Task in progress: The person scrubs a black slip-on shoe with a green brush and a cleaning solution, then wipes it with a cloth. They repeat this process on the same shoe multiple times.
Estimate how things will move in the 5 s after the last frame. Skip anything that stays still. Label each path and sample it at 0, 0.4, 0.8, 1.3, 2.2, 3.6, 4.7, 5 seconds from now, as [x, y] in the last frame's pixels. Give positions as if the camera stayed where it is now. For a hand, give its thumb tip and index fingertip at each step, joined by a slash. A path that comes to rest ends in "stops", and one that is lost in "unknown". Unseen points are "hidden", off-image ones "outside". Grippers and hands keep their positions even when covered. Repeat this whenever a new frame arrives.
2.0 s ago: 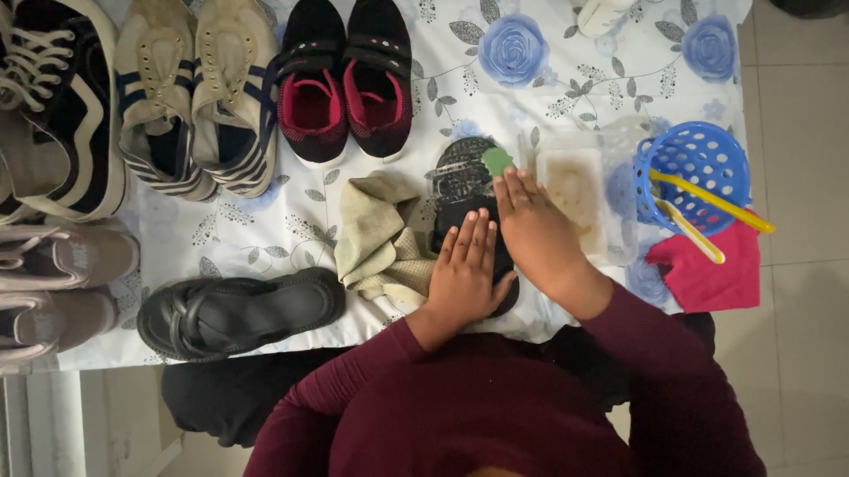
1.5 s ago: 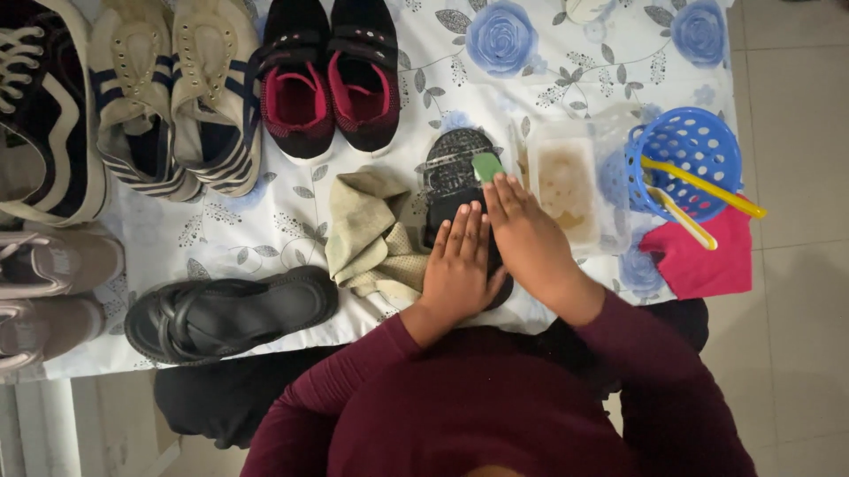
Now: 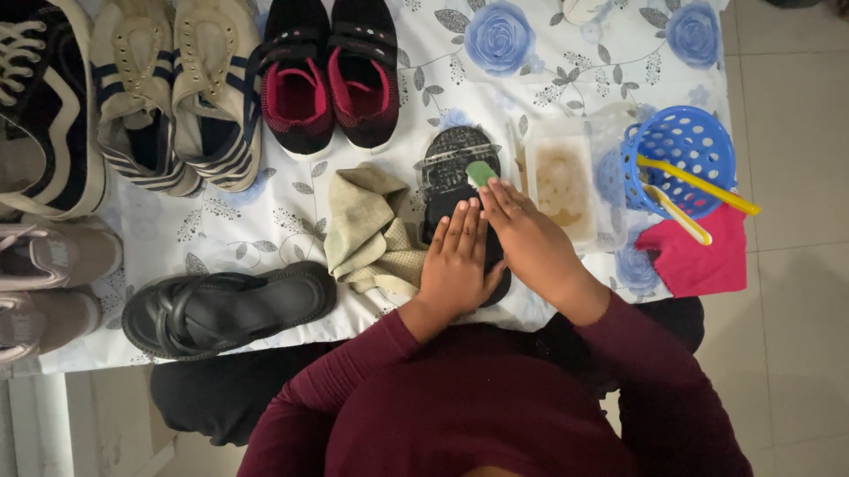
green scrub brush: [482, 175] [456, 144] [478, 177] [448, 155] [443, 169] [451, 181] [457, 181] [489, 172]
right hand: [504, 233]/[484, 189] [486, 187]/[461, 154] [522, 221]/[484, 190] [474, 198]/[450, 167] [483, 211]/[452, 180] [512, 185]/[462, 193] [521, 177]/[471, 188] [551, 171]/[502, 179]

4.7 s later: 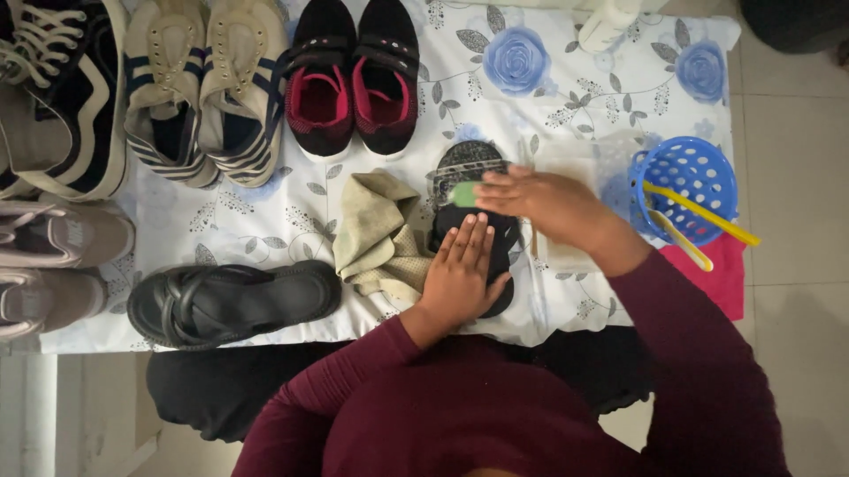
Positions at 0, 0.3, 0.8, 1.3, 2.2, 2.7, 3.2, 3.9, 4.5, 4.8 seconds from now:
green scrub brush: [467, 195] [498, 188] [503, 195] [494, 184] [494, 182] [483, 145] [498, 186] [456, 149] [454, 142] [446, 184]
right hand: [529, 195]/[480, 202] [558, 192]/[510, 196] [559, 202]/[515, 202] [525, 231]/[495, 197] [491, 233]/[494, 196] [504, 184]/[486, 150] [522, 253]/[500, 195] [479, 213]/[457, 160] [478, 179]/[460, 149] [474, 217]/[452, 193]

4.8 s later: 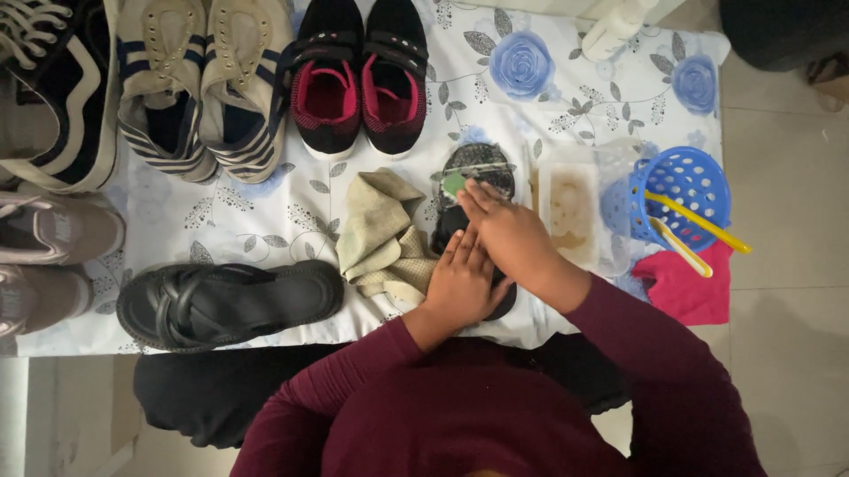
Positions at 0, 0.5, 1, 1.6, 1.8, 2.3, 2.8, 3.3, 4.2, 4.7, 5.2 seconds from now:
green scrub brush: [455, 186] [453, 168] [496, 166] [494, 187] [483, 165] [594, 219] [594, 236] [634, 265] [627, 258] stops
beige cloth: [383, 235] [383, 235] [383, 235] [383, 235] [383, 235] [383, 235] [383, 235] [385, 233] [413, 240] [475, 242] [402, 224]
left hand: [515, 281]/[493, 243] [515, 278]/[494, 239] [516, 277]/[501, 231] [515, 277]/[498, 232] [516, 277]/[496, 237] [531, 287]/[517, 232] [592, 310]/[591, 258] [437, 240]/[434, 209] [503, 279]/[501, 271] [472, 231]/[466, 226] [503, 218]/[473, 165]
right hand: [481, 219]/[461, 194] [475, 204]/[455, 175] [512, 191]/[500, 168] [499, 230]/[500, 189] [487, 191]/[483, 165] [602, 248]/[591, 211] [611, 266]/[587, 241] [588, 265]/[579, 236] [467, 276]/[460, 249] [554, 212]/[548, 206] [506, 134]/[506, 136]

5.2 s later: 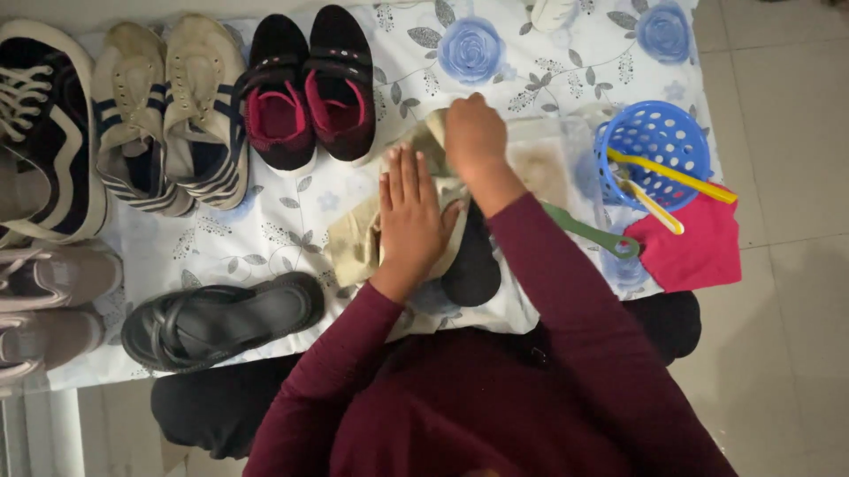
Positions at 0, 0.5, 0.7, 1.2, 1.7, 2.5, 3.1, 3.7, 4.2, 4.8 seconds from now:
left hand: [463, 204]/[420, 156] [455, 208]/[416, 154] [458, 211]/[412, 156] [442, 191]/[411, 154] [453, 210]/[415, 159] [453, 206]/[413, 159] [437, 201]/[422, 164] [441, 199]/[437, 197] [462, 207]/[437, 153] [462, 210]/[436, 156]
right hand: [459, 120]/[461, 122] [422, 141]/[428, 140] [425, 148]/[427, 144] [439, 189]/[440, 184] [447, 157]/[443, 152] [451, 164]/[444, 144] [439, 170]/[430, 158] [449, 177]/[452, 168] [448, 158]/[454, 138] [451, 158]/[452, 157]

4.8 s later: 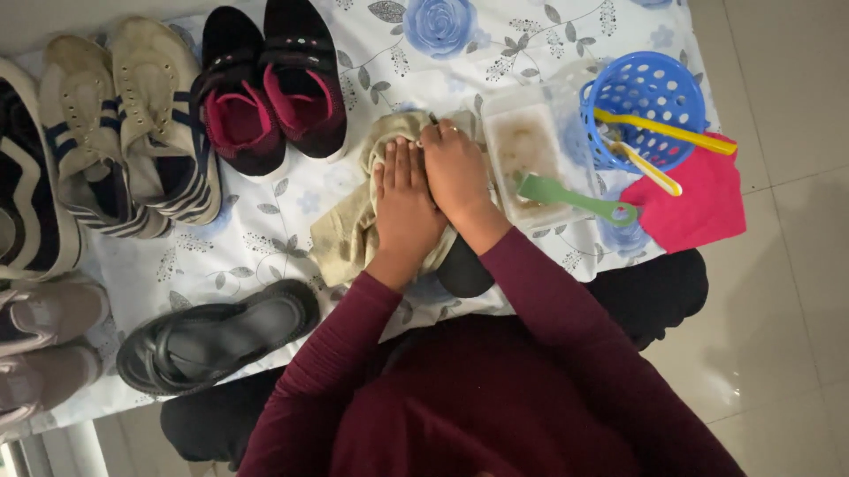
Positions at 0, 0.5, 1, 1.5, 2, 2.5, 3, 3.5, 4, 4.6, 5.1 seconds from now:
green scrub brush: [574, 199] [574, 199] [574, 199] [574, 199] [574, 199] [574, 199] [574, 199] [574, 199] [562, 195] [553, 193] [563, 199]
beige cloth: [361, 217] [355, 224] [357, 220] [356, 227] [357, 222] [350, 223] [348, 233] [353, 237] [358, 248] stops
left hand: [448, 197]/[413, 143] [433, 188]/[400, 174] [447, 187]/[411, 154] [421, 190]/[413, 187] [427, 189]/[421, 178] [405, 244]/[392, 234] [378, 271]/[363, 263] [418, 271]/[403, 234] [564, 244]/[526, 187] [551, 243]/[513, 179] [550, 245]/[513, 182]
right hand: [429, 143]/[430, 142] [416, 168]/[409, 165] [451, 158]/[443, 132] [441, 193]/[427, 183] [440, 191]/[432, 164] [399, 250]/[385, 213] [386, 263]/[368, 249] [421, 254]/[414, 218] [567, 232]/[572, 199] [591, 235]/[585, 197] [586, 235]/[581, 212]

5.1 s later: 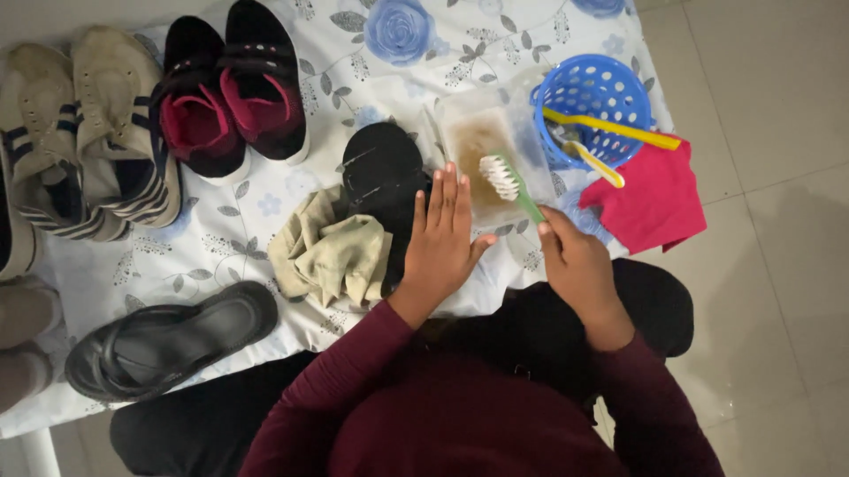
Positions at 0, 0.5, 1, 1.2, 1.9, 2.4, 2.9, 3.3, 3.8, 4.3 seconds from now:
green scrub brush: [524, 199] [522, 196] [515, 211] [514, 196] [512, 193] [504, 183] [405, 162] [378, 170] [376, 147] [384, 131]
left hand: [503, 240]/[464, 177] [504, 241]/[462, 177] [505, 253]/[465, 188] [504, 248]/[465, 184] [494, 232]/[467, 176] [462, 234]/[447, 185] [410, 285]/[393, 225] [416, 280]/[392, 212] [412, 268]/[400, 216] [413, 270]/[401, 216]
right hand: [541, 230]/[536, 208] [546, 234]/[542, 203] [546, 240]/[539, 212] [543, 240]/[539, 212] [568, 232]/[530, 193] [543, 216]/[522, 180] [439, 187]/[418, 159] [423, 191]/[385, 159] [422, 179]/[383, 148] [428, 171]/[388, 136]

